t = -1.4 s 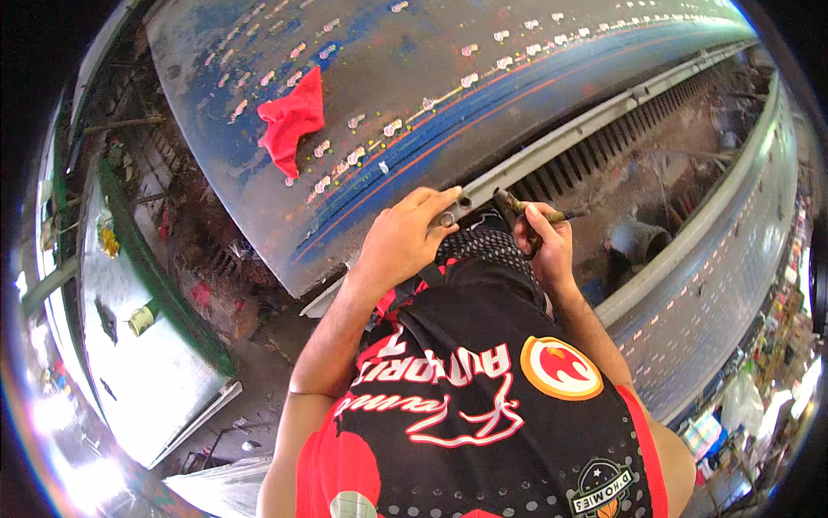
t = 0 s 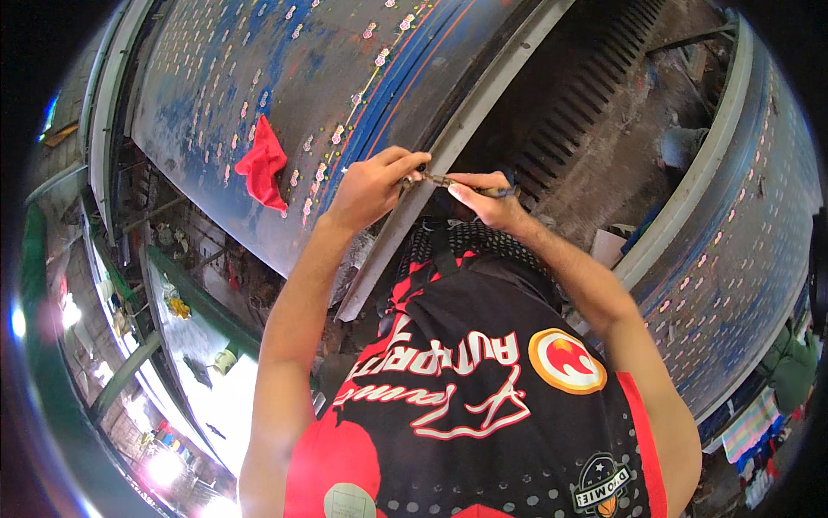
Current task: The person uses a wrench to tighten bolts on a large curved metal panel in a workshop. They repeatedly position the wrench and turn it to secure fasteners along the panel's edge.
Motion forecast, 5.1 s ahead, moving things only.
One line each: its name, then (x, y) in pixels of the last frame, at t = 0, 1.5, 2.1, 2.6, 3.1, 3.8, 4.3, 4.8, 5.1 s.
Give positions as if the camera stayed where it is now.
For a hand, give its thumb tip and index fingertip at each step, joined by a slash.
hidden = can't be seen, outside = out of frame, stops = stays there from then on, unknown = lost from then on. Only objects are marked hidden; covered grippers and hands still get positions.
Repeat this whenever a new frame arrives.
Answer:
Y-shaped socket wrench: (479, 189) (609, 36) (589, 25) (589, 22) (590, 21) (600, 24) (596, 25) (587, 29) (588, 23)
small silver ring spanner: (405, 184) (404, 82) outside outside outside outside outside stops
rusty metal stopper clamp with bolt: (424, 175) (329, 142) stops
left hand: (412, 180)/(426, 161) (417, 65)/(412, 52) outside outside outside outside outside outside outside
right hand: (454, 190)/(442, 173) (604, 27)/(586, 25) (586, 13)/(564, 14) (585, 10)/(565, 19) (585, 10)/(566, 15) (587, 19)/(572, 10) (590, 16)/(568, 18) (585, 20)/(561, 18) (585, 16)/(564, 9)

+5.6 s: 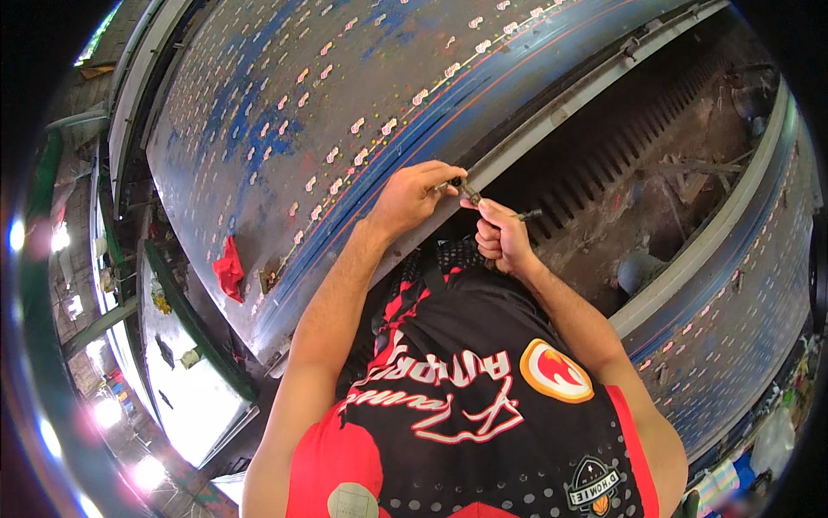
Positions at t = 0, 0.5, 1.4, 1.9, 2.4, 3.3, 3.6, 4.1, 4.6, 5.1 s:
Y-shaped socket wrench: (494, 211) (486, 204) (521, 222) (499, 228) (505, 216) (645, 103) (642, 91) (639, 91) (641, 88) (633, 89)
small silver ring spanner: (440, 188) (449, 182) (461, 163) (331, 179) (344, 202) (525, 63) (584, 34) (605, 38) (607, 46) (610, 53)
rusty metal stopper clamp with bolt: (458, 183) (459, 175) (465, 182) (319, 157) (311, 172) stops
left hand: (441, 184)/(463, 170) (455, 183)/(466, 166) (470, 163)/(472, 155) (334, 173)/(334, 161) (349, 200)/(347, 195) (552, 67)/(572, 51) (588, 42)/(595, 31) (607, 43)/(610, 37) (612, 55)/(615, 45) (604, 55)/(619, 48)
right hand: (484, 203)/(464, 203) (483, 212)/(480, 186) (512, 213)/(497, 210) (483, 220)/(475, 223) (493, 208)/(483, 212) (648, 91)/(627, 89) (641, 79)/(620, 80) (640, 81)/(620, 83) (631, 78)/(617, 78) (627, 91)/(622, 68)

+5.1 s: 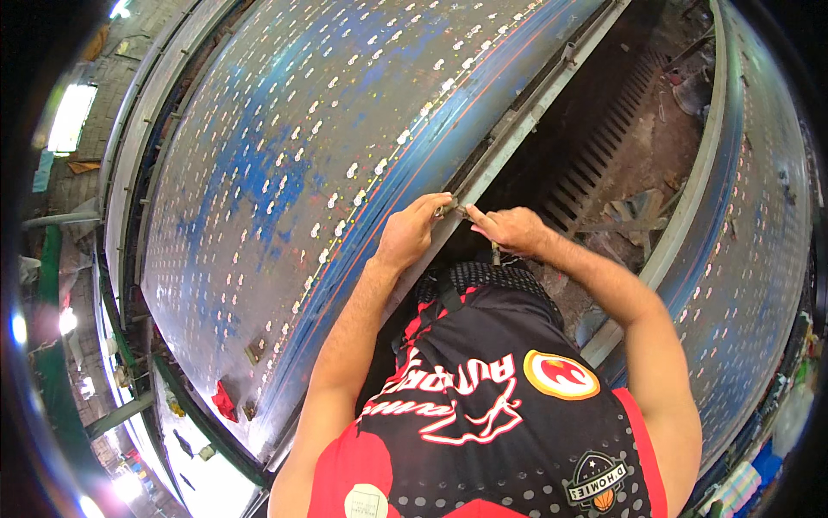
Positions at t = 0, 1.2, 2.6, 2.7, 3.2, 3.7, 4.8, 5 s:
Y-shaped socket wrench: (484, 227) (493, 228) (549, 228) (545, 225) (521, 229) (556, 175) (580, 97) (585, 98)
small silver ring spanner: (439, 211) (444, 211) (462, 216) (455, 219) (343, 204) (340, 205) (560, 68) (555, 69)
rusty metal stopper clamp with bolt: (453, 205) (453, 206) hidden hidden (342, 159) hidden (347, 187) (347, 187)
left hand: (433, 216)/(448, 199) (444, 218)/(451, 199) (448, 215)/(457, 197) (451, 210)/(456, 190) (339, 197)/(339, 167) (349, 189)/(341, 174) (560, 65)/(559, 51) (549, 69)/(557, 56)
right hand: (478, 231)/(467, 208) (491, 219)/(473, 224) (540, 218)/(533, 221) (538, 215)/(531, 219) (508, 221)/(506, 223) (542, 165)/(537, 166) (574, 88)/(563, 95) (571, 91)/(566, 89)

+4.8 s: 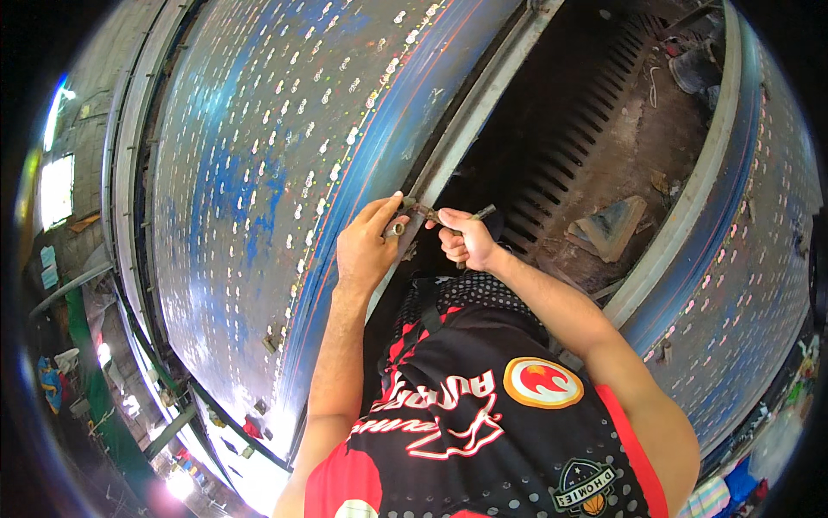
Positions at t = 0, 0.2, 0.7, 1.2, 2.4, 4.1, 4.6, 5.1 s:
Y-shaped socket wrench: (453, 220) (458, 223) (440, 218) (524, 208) (571, 46) (599, 71) (618, 40) outside
small silver ring spanner: (396, 229) (397, 222) (411, 212) (292, 211) (514, 10) outside (426, 11) outside
rusty metal stopper clamp with bolt: (410, 205) (411, 205) (408, 203) (294, 181) (300, 198) stops
rusty metal stopper clamp with bolt: hidden outside outside outside (536, 4) outside outside outside
left hand: (399, 219)/(398, 195) (391, 221)/(400, 197) (400, 215)/(409, 195) (304, 192)/(292, 183) (519, 11)/outside outside (436, 6)/outside outside
right hand: (445, 209)/(428, 226) (435, 224)/(432, 216) (462, 243)/(438, 208) (520, 221)/(527, 192) (565, 35)/(550, 42) (596, 74)/(591, 62) (615, 38)/(619, 41) outside

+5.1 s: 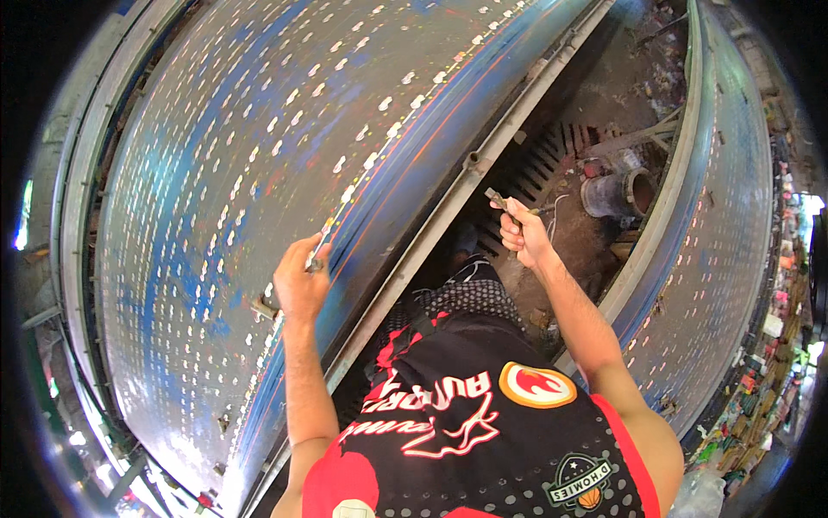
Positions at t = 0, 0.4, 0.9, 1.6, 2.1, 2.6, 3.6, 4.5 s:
Y-shaped socket wrench: (510, 208) (501, 196) (497, 208) (524, 217) (541, 193) (609, 95) (580, 79) (580, 79)
small silver ring spanner: (314, 262) (451, 180) (449, 179) (468, 158) (364, 156) (438, 86) (549, 45) (546, 46)
rusty metal stopper clamp with bolt: (474, 163) (474, 163) (474, 167) (493, 142) (368, 124) (380, 122) stops
left hand: (328, 247)/(318, 237) (458, 175)/(455, 152) (450, 175)/(467, 159) (468, 145)/(486, 126) (371, 149)/(368, 130) (454, 81)/(445, 70) (546, 43)/(557, 41) (542, 44)/(555, 43)
right hand: (511, 202)/(495, 206) (494, 185)/(478, 195) (478, 200)/(472, 197) (517, 224)/(521, 209) (536, 193)/(541, 186) (607, 87)/(594, 86) (577, 71)/(568, 74) (574, 70)/(565, 73)

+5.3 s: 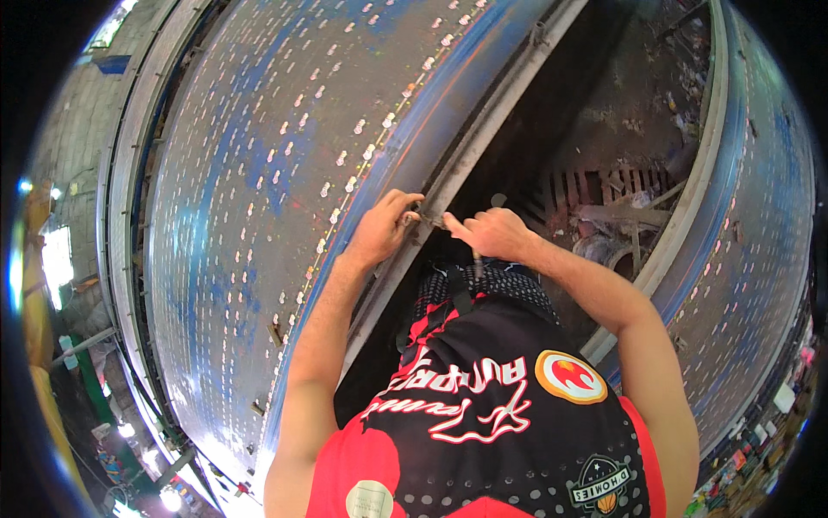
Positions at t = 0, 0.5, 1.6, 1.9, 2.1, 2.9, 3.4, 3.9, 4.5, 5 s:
Y-shaped socket wrench: (463, 233) (503, 232) (573, 79) (566, 81) (567, 80) (569, 77) (617, 82) (625, 24) outside outside
small silver ring spanner: (405, 220) (394, 183) (501, 56) (515, 42) (509, 44) (526, 49) (449, 31) (468, 10) outside outside
rusty metal stopper clamp with bolt: (422, 211) (407, 149) (346, 170) stops
rusty metal stopper clamp with bolt: (538, 35) (538, 35) (538, 35) (536, 39) (533, 43) (535, 41) (443, 14) (452, 9) (463, 3) (463, 3)
left hand: (402, 214)/(419, 195) (387, 176)/(397, 148) (513, 52)/(510, 41) (531, 47)/(527, 36) (525, 50)/(523, 40) (524, 49)/(532, 37) (446, 34)/(444, 19) (475, 1)/outside outside outside
right hand: (465, 239)/(448, 218) (491, 230)/(495, 213) (570, 65)/(549, 73) (561, 68)/(540, 73) (558, 69)/(543, 67) (569, 85)/(560, 61) (609, 81)/(604, 69) (619, 19)/(612, 24) outside outside

